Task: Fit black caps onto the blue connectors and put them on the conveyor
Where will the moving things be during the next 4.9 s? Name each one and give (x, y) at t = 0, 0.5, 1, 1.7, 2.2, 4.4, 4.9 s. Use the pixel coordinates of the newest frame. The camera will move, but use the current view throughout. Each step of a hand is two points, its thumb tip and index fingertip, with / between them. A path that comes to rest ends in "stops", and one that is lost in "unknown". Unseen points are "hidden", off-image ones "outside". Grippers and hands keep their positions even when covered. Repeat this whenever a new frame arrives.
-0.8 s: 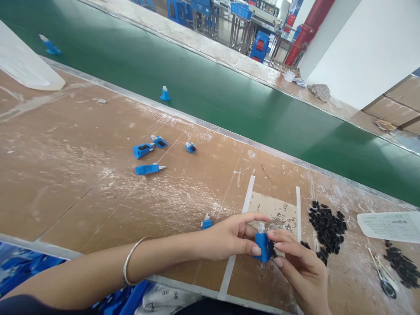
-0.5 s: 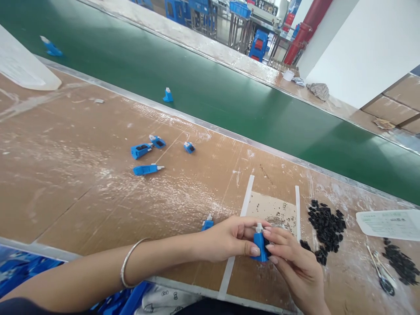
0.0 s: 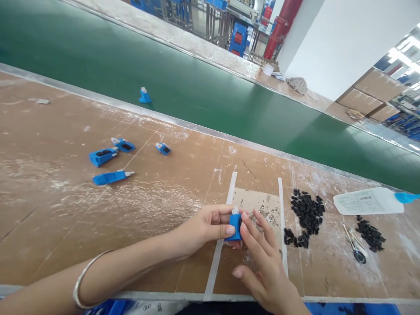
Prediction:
blue connector with white tip: (234, 225) (166, 158) stops
blue connector with white tip: (187, 230) (187, 230) (199, 231) (215, 225) (231, 219) (97, 165) (97, 165)
blue connector with white tip: (144, 96) (144, 96) (144, 96) (144, 96) (144, 96) (144, 96) (235, 126)
small black cap: hidden hidden hidden (297, 228) (270, 227) hidden hidden
left hand: (240, 234)/(249, 222) (200, 182)/(192, 179) (194, 235)/(203, 225) (221, 211)/(228, 208) (237, 227)/(236, 217) (206, 153)/(205, 149) (240, 140)/(238, 143)
right hand: (237, 269)/(241, 229) (294, 235)/(290, 232) (298, 228)/(295, 226) (298, 228)/(292, 225) (273, 232)/(269, 219) unknown

